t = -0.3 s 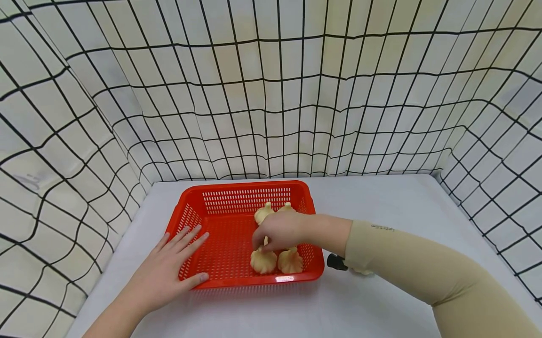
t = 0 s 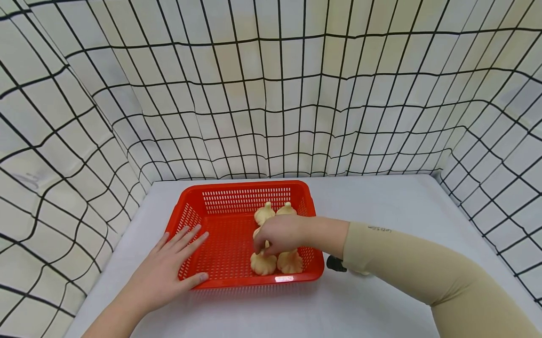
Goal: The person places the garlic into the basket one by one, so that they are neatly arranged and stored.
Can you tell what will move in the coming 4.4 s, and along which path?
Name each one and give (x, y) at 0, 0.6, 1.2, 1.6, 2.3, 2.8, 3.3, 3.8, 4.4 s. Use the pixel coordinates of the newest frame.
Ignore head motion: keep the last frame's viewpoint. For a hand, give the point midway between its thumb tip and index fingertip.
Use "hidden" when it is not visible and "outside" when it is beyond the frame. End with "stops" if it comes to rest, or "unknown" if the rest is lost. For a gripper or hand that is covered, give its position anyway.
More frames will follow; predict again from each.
garlic bulb with purple spots: (364, 266) (364, 266) (364, 266) (364, 266) (364, 266) (362, 264) (360, 259) (355, 245) (354, 242)
right hand: (252, 256) (251, 244) (273, 225) (304, 225) (343, 250) (350, 256) (347, 253) (342, 239) (343, 237)

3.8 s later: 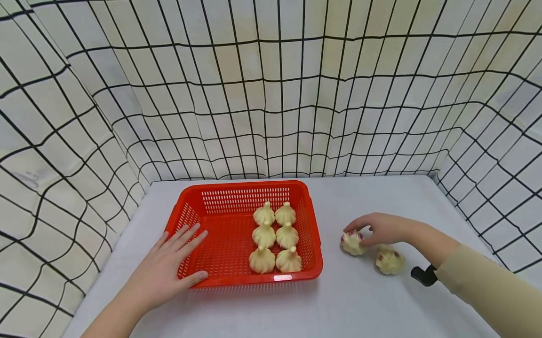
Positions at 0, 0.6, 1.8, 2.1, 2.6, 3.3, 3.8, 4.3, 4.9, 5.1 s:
garlic bulb with purple spots: (353, 243) (353, 241) (351, 240) (354, 236) (351, 238) (352, 240) (353, 241) (353, 239) (351, 222) (347, 215)
right hand: (340, 238) (342, 236) (334, 240) (337, 238) (335, 243) (340, 237) (348, 229) (349, 227) (347, 211) (342, 203)

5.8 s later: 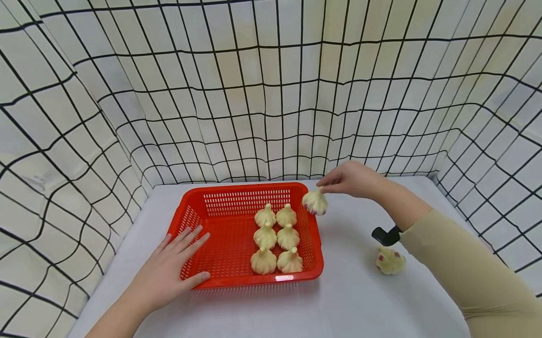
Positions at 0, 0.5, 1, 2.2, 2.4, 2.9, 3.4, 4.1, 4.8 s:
garlic bulb with purple spots: (315, 202) (283, 200) (256, 200) (239, 215) stops
right hand: (308, 191) (275, 189) (246, 190) (225, 205) (226, 207) (230, 209) (228, 209) (236, 196) (277, 185)

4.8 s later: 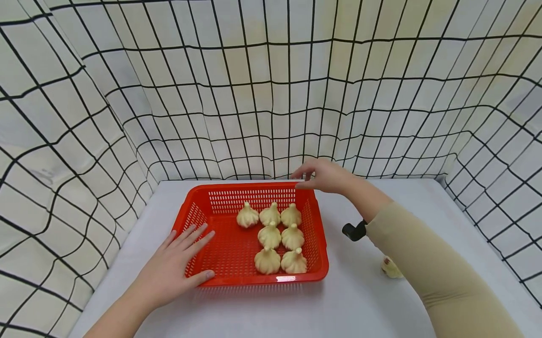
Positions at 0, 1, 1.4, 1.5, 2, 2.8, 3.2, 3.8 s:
garlic bulb with purple spots: (391, 268) (391, 268) (391, 268) (391, 268) (396, 265) (390, 258) (378, 246) (375, 242)
right hand: (283, 184) (347, 221) (366, 236) (370, 240) (378, 255) (373, 253) (362, 244) (357, 238)

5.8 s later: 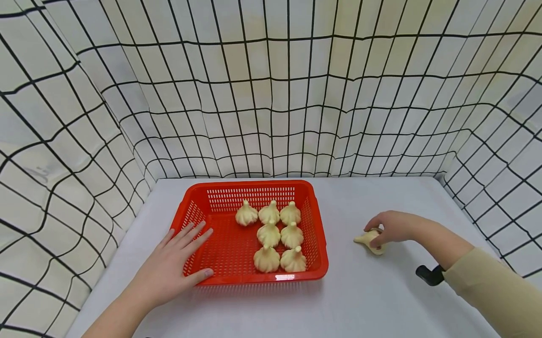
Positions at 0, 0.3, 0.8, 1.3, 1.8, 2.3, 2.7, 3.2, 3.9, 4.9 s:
garlic bulb with purple spots: (372, 240) (371, 238) (364, 231) (363, 229) (367, 230) (366, 229) (367, 229) (366, 230) (364, 222) (324, 193)
right hand: (356, 240) (357, 238) (349, 231) (349, 226) (357, 228) (356, 222) (352, 219) (350, 218) (354, 209) (315, 179)

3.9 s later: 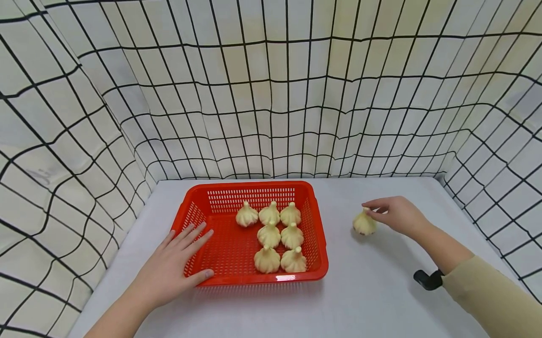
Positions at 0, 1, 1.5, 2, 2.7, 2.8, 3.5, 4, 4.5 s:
garlic bulb with purple spots: (364, 223) (324, 193) (293, 191) (265, 200) (245, 222) (244, 225) (245, 234) stops
right hand: (354, 210) (315, 180) (283, 179) (255, 187) (232, 211) (232, 214) (234, 222) (235, 226) (234, 220)

